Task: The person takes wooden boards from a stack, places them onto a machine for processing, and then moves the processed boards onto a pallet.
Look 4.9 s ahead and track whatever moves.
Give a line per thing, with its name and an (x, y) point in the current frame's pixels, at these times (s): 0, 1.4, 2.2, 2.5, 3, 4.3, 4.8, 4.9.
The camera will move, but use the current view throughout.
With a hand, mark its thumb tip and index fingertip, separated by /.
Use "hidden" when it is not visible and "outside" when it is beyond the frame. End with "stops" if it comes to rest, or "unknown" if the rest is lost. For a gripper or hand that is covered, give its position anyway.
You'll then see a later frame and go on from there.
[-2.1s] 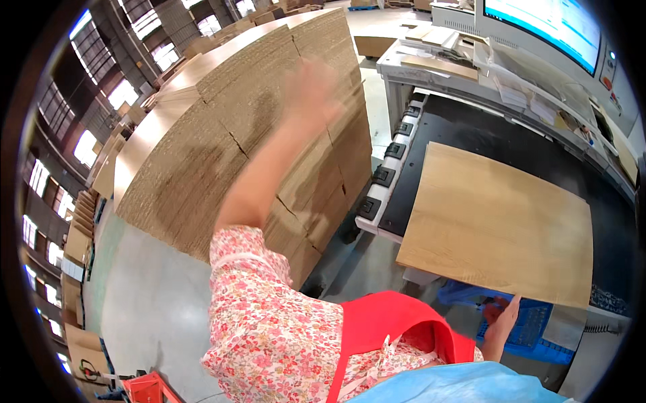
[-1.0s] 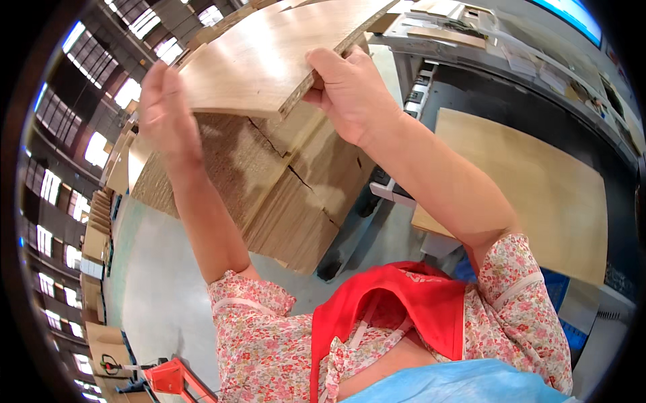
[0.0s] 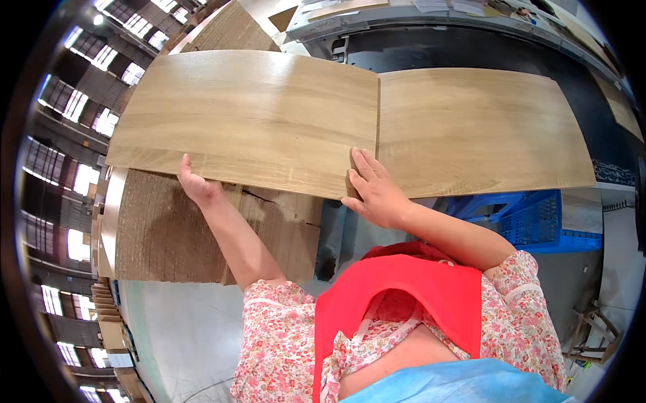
light oak wooden board: (257, 116) (267, 2) (567, 128) (490, 123) (501, 117) (506, 104) (496, 92) (496, 92)
light oak wooden board: hidden hidden hidden hidden hidden (148, 91) (156, 91) (171, 81)
left hand: (185, 155)/(189, 143) (194, 53)/(170, 36) (450, 162)/(453, 122) (418, 174)/(419, 138) (377, 128)/(363, 111) (171, 98)/(150, 95) (173, 94)/(171, 99) (194, 81)/(188, 89)
right hand: (347, 198)/(353, 169) (365, 195)/(369, 164) (581, 148)/(583, 138) (547, 183)/(544, 193) (519, 168)/(523, 163) (564, 146)/(565, 143) (352, 63)/(338, 45) (281, 70)/(261, 46)

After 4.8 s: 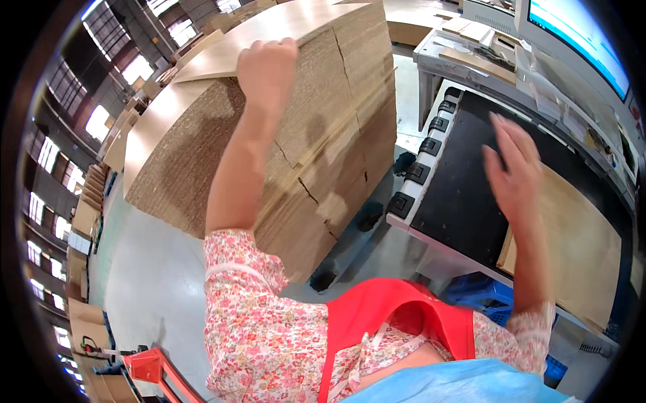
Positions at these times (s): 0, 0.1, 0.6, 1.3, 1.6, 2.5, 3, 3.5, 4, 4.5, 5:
light oak wooden board: (262, 34) (290, 35) (332, 99) (376, 101) (392, 83) (585, 275) (588, 266) (604, 269) stops
left hand: (286, 52)/(281, 56) (329, 57)/(314, 61) (222, 97)/(243, 88) (337, 118)/(333, 106) (357, 99)/(344, 82) (576, 307)/(595, 300) (571, 320)/(593, 295) (612, 308)/(614, 297) unknown
right hand: (494, 153)/(497, 131) (434, 117)/(438, 83) (428, 188)/(425, 179) (435, 267)/(442, 243) (435, 266)/(444, 244) (560, 358)/(566, 353) (549, 402)/(554, 399) (564, 401)/(566, 398) unknown

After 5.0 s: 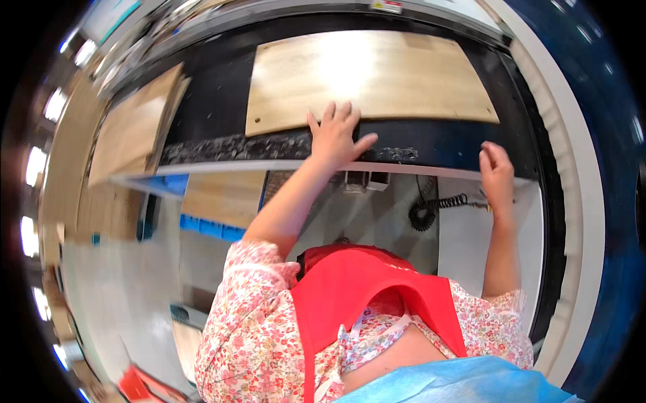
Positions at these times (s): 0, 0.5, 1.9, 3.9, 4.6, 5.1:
light oak wooden board: (133, 126) (133, 126) (133, 126) (127, 138) (130, 147) (168, 160)
wooden board with drilled holes: (363, 79) (343, 149) (192, 332) (194, 347) stops
left hand: (371, 139)/(355, 110) (320, 235)/(313, 224) (201, 368)/(200, 361) (252, 354)/(253, 353) (203, 277)/(205, 273) (170, 192)/(174, 183)
right hand: (485, 154)/(488, 147) (463, 133)/(468, 122) (171, 320)/(172, 318) (164, 138)/(169, 117) (194, 149)/(185, 145) (330, 174)/(324, 169)

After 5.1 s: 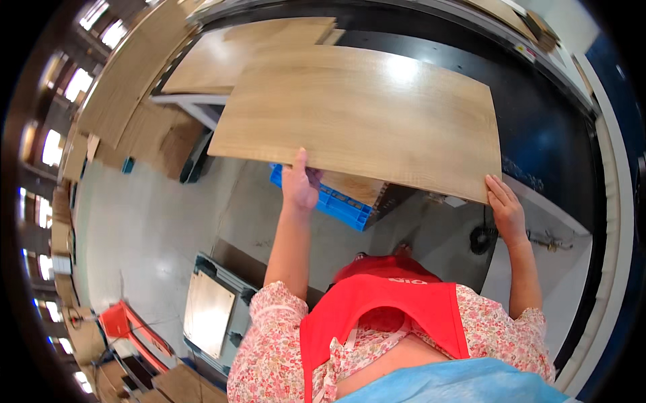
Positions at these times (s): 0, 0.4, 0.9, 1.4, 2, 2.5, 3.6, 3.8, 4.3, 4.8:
light oak wooden board: (363, 113) (499, 126) (578, 133) (584, 122) (560, 114) (561, 115) (569, 117) (569, 117) hidden hidden
left hand: (299, 149)/(303, 140) (433, 185)/(431, 186) (464, 130)/(457, 102) (518, 108)/(509, 85) (519, 99)/(506, 72) (520, 105)/(507, 78) (404, 256)/(386, 245) (367, 299)/(359, 304) (334, 332)/(341, 334) (251, 359)/(254, 361)
right hand: (496, 193)/(491, 187) (508, 206)/(518, 191) (558, 180)/(568, 171) (579, 158)/(586, 162) (577, 151)/(580, 155) (576, 152)/(579, 155) (543, 143)/(545, 140) (494, 153)/(493, 140) (327, 276)/(320, 268) (210, 279)/(206, 276)

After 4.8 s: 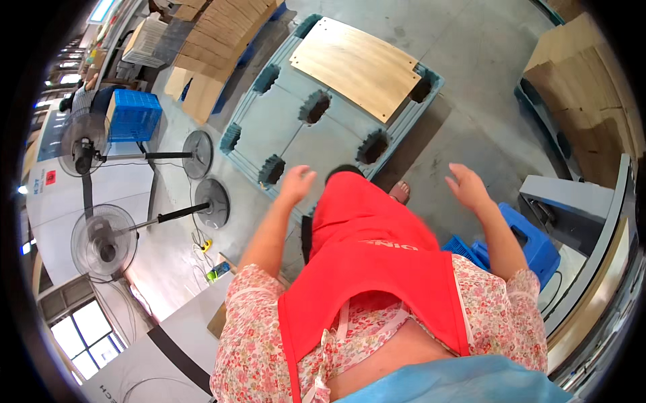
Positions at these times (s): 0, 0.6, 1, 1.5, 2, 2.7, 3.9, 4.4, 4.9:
wooden board with drilled holes: (354, 71) (354, 71) (354, 71) (357, 65) (357, 61) (351, 58) (356, 59) (355, 65) (352, 65)
left hand: (313, 174)/(306, 169) (257, 53)/(253, 54) (304, 86)/(301, 94) (307, 77)/(309, 83) (308, 74)/(308, 79) (313, 72)/(312, 74) (290, 47)/(286, 55) (288, 46)/(284, 53) (293, 52)/(292, 57)
right hand: (448, 181)/(451, 168) (466, 61)/(467, 57) (408, 92)/(420, 94) (408, 90)/(418, 91) (404, 82)/(414, 82) (406, 85)/(416, 85) (403, 78)/(414, 79) (400, 98)/(408, 104) (400, 103)/(404, 102)

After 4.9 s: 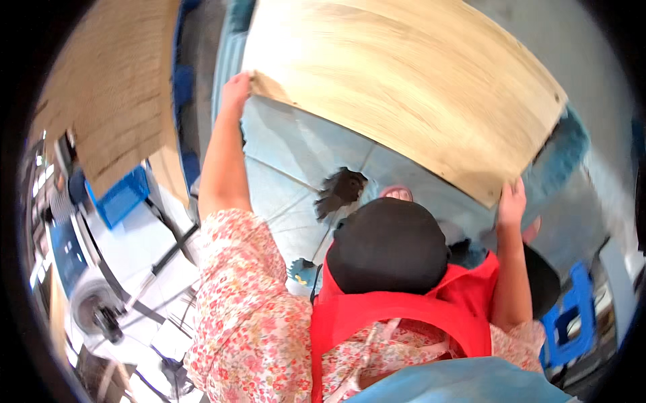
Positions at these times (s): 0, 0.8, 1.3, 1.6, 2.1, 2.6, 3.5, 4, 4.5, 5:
wooden board with drilled holes: (399, 86) (397, 59) (401, 65) stops
left hand: (247, 71)/(251, 76) (249, 65)/(240, 61) outside outside outside outside outside outside (251, 177)/(257, 182) (346, 328)/(351, 335)
right hand: (506, 180)/(511, 170) (462, 112)/(465, 97) (459, 113)/(460, 102) (455, 113)/(457, 101) (457, 114)/(459, 102) (457, 113)/(458, 102) (457, 115)/(459, 103) (457, 115)/(457, 102) (451, 110)/(451, 94) (549, 222)/(552, 206)

